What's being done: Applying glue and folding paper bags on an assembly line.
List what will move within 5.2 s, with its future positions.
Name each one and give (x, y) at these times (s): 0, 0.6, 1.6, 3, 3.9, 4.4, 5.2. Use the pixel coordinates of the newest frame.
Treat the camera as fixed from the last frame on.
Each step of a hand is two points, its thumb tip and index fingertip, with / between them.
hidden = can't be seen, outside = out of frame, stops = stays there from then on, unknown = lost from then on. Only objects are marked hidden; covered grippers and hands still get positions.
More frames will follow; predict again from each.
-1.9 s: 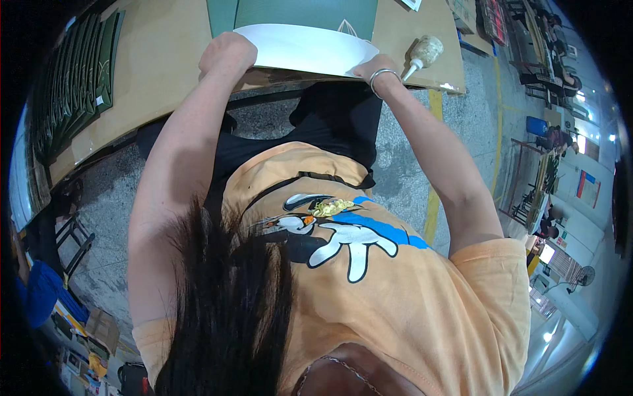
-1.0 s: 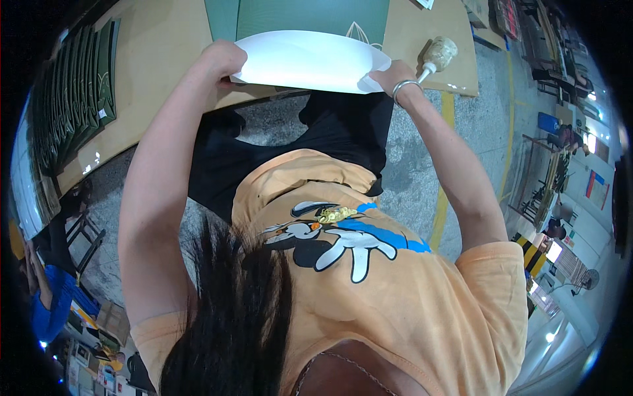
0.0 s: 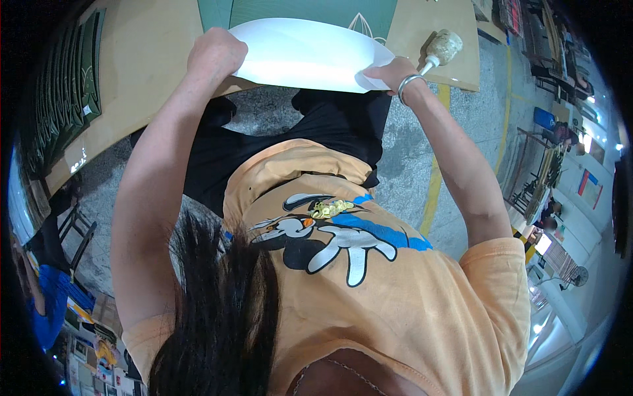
green paper bag with white inside: (312, 33) (305, 31) (296, 31) (295, 23) (296, 30) (317, 33) (311, 26)
left hand: (229, 46)/(224, 47) (223, 56)/(220, 67) (220, 57)/(218, 72) (282, 36)/(244, 8) (290, 30)/(249, 4) unknown
right hand: (366, 69)/(379, 73) (370, 65)/(377, 68) (366, 59)/(370, 64) (357, 60)/(375, 55) (361, 55)/(387, 57) (381, 56)/(386, 54) (343, 50)/(375, 33)

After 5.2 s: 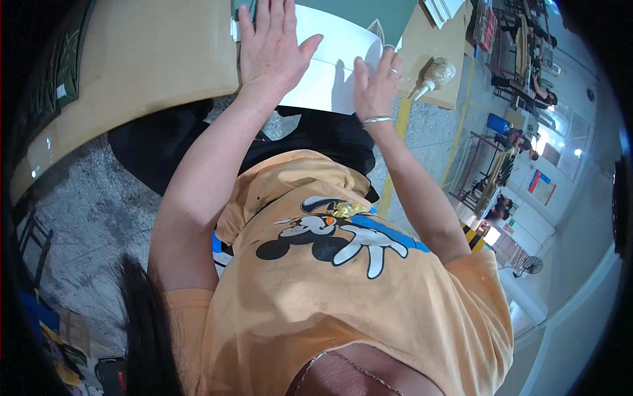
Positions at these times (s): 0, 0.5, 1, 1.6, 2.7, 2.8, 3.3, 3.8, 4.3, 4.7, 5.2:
green paper bag with white inside: (331, 35) (320, 21) (321, 13) (321, 12) (318, 9) (315, 9) (311, 13) (310, 16) (310, 14) stops
left hand: (317, 34)/outside (303, 51)/(290, 12) (315, 74)/(305, 33) (303, 75)/(300, 48) (242, 22)/(249, 1) (238, 22)/(243, 10) (240, 30)/(240, 26) (245, 38)/(254, 31) (230, 43)/(233, 33) (234, 47)/(250, 37) (285, 81)/(279, 43)
right hand: (354, 64)/(384, 52) (322, 58)/(352, 32) (327, 56)/(357, 30) (238, 58)/outside (372, 48)/(368, 31) (370, 42)/(366, 28) (368, 47)/(360, 37) (356, 50)/(348, 40) (363, 44)/(355, 30) (359, 53)/(350, 39) (289, 78)/(286, 45)

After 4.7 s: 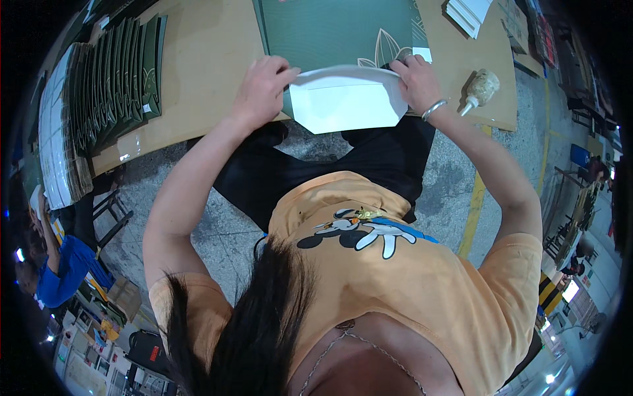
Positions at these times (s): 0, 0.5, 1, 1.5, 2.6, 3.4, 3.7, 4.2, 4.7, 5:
green paper bag with white inside: (341, 48) (338, 45) (337, 47) (336, 43) (340, 43) (334, 39) stops
plastic glue bottle with nozzle: (481, 89) (481, 89) (481, 89) (481, 89) (481, 89) (481, 89) (481, 89) (478, 90) (407, 34) (329, 29)
left hand: (279, 83)/(292, 74) (325, 110)/(314, 77) (317, 125)/(300, 89) (318, 124)/(310, 91) (312, 127)/(306, 93) (293, 98)/(289, 89) (295, 96)/(294, 86) (287, 86)/(283, 63) (290, 87)/(289, 62) (289, 83)/(288, 59)
right hand: (400, 78)/(389, 66) (331, 108)/(324, 79) (373, 95)/(377, 64) (371, 97)/(378, 61) (424, 85)/(422, 71) (387, 83)/(405, 84) (386, 76)/(419, 48) (481, 69)/(489, 81) (412, 31)/(407, 16) (317, 40)/(347, 15)

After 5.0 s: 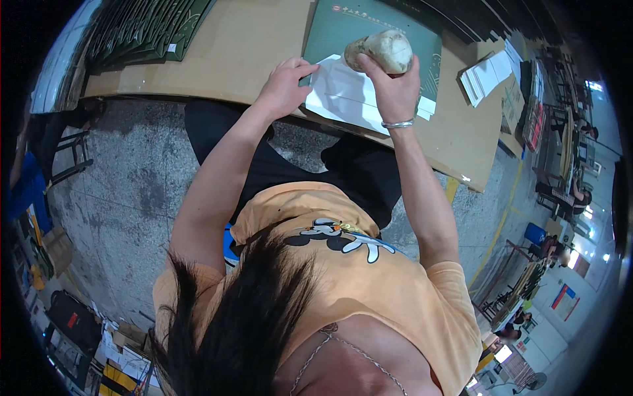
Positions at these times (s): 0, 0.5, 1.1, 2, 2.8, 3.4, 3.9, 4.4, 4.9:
green paper bag with white inside: (366, 64) (365, 65) (367, 65) (360, 77) (366, 77) (361, 78) (362, 73) stops
plastic glue bottle with nozzle: (381, 53) (366, 57) (367, 76) (362, 96) (404, 116) (433, 135) (448, 131) (453, 130) (461, 101)
left hand: (307, 87)/(316, 66) (307, 85)/(317, 65) (297, 100)/(317, 75) (296, 98)/(317, 74) (293, 96)/(314, 74) (290, 98)/(310, 75) stops
right hand: (359, 58)/(388, 50) (350, 62)/(382, 54) (360, 75)/(379, 66) (353, 100)/(374, 88) (393, 115)/(410, 109) (425, 131)/(439, 126) (443, 126)/(455, 126) (453, 125)/(455, 123) (456, 94)/(467, 98)

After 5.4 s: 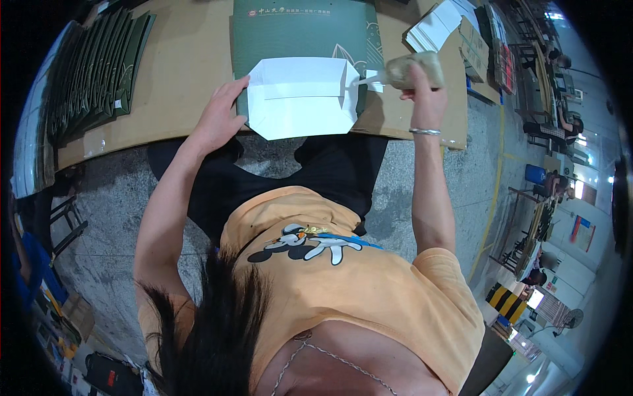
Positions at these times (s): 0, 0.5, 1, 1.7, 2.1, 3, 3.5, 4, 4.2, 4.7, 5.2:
green paper bag with white inside: (301, 62) (302, 61) (304, 64) (302, 61) (295, 48) (169, 34) (145, 37) (142, 57) stops
plastic glue bottle with nozzle: (411, 72) (424, 108) stops
green paper bag with white inside: hidden hidden hidden hidden hidden (294, 18) (294, 18) (294, 18) (300, 48) (297, 40) (322, 43)
left hand: (242, 113)/(249, 80) (248, 96)/(253, 75) (240, 105)/(249, 84) (268, 106)/(258, 99) (265, 94)/(253, 88) (121, 66)/(124, 52) (142, 80)/(142, 61) (261, 86)/(236, 65) (265, 86)/(241, 65) (260, 85)/(231, 57) (278, 58)/(206, 18)
right hand: (413, 65)/(418, 67) (427, 89)/(445, 93) (354, 92)/(353, 85) (338, 103)/(352, 91) (342, 91)/(364, 79) (218, 51)/(247, 3) (156, 73)/(165, 65) (296, 59)/(306, 50) (280, 1)/outside outside outside

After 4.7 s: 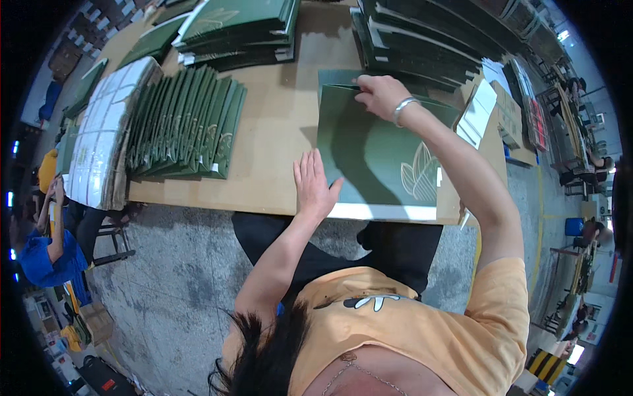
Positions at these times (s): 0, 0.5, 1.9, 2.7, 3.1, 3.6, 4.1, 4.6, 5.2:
green paper bag with white inside: (386, 153) (425, 186) (387, 212) (387, 212) (388, 200) (392, 172) (396, 173) (392, 171) (388, 170)
left hand: (341, 177)/(317, 149) (372, 168)/(314, 122) (364, 167)/(349, 159) (339, 218)/(329, 232) (361, 169)/(350, 146) (362, 160)/(342, 138) (355, 159)/(336, 138) (359, 162)/(337, 140) (360, 162)/(339, 140)
right hand: (360, 96)/(362, 90) (400, 60)/(405, 72) (356, 134)/(364, 130) (343, 135)/(363, 113) (341, 128)/(362, 106) (409, 107)/(418, 115) (405, 152)/(417, 156) (410, 173)/(420, 168) (392, 125)/(407, 112)

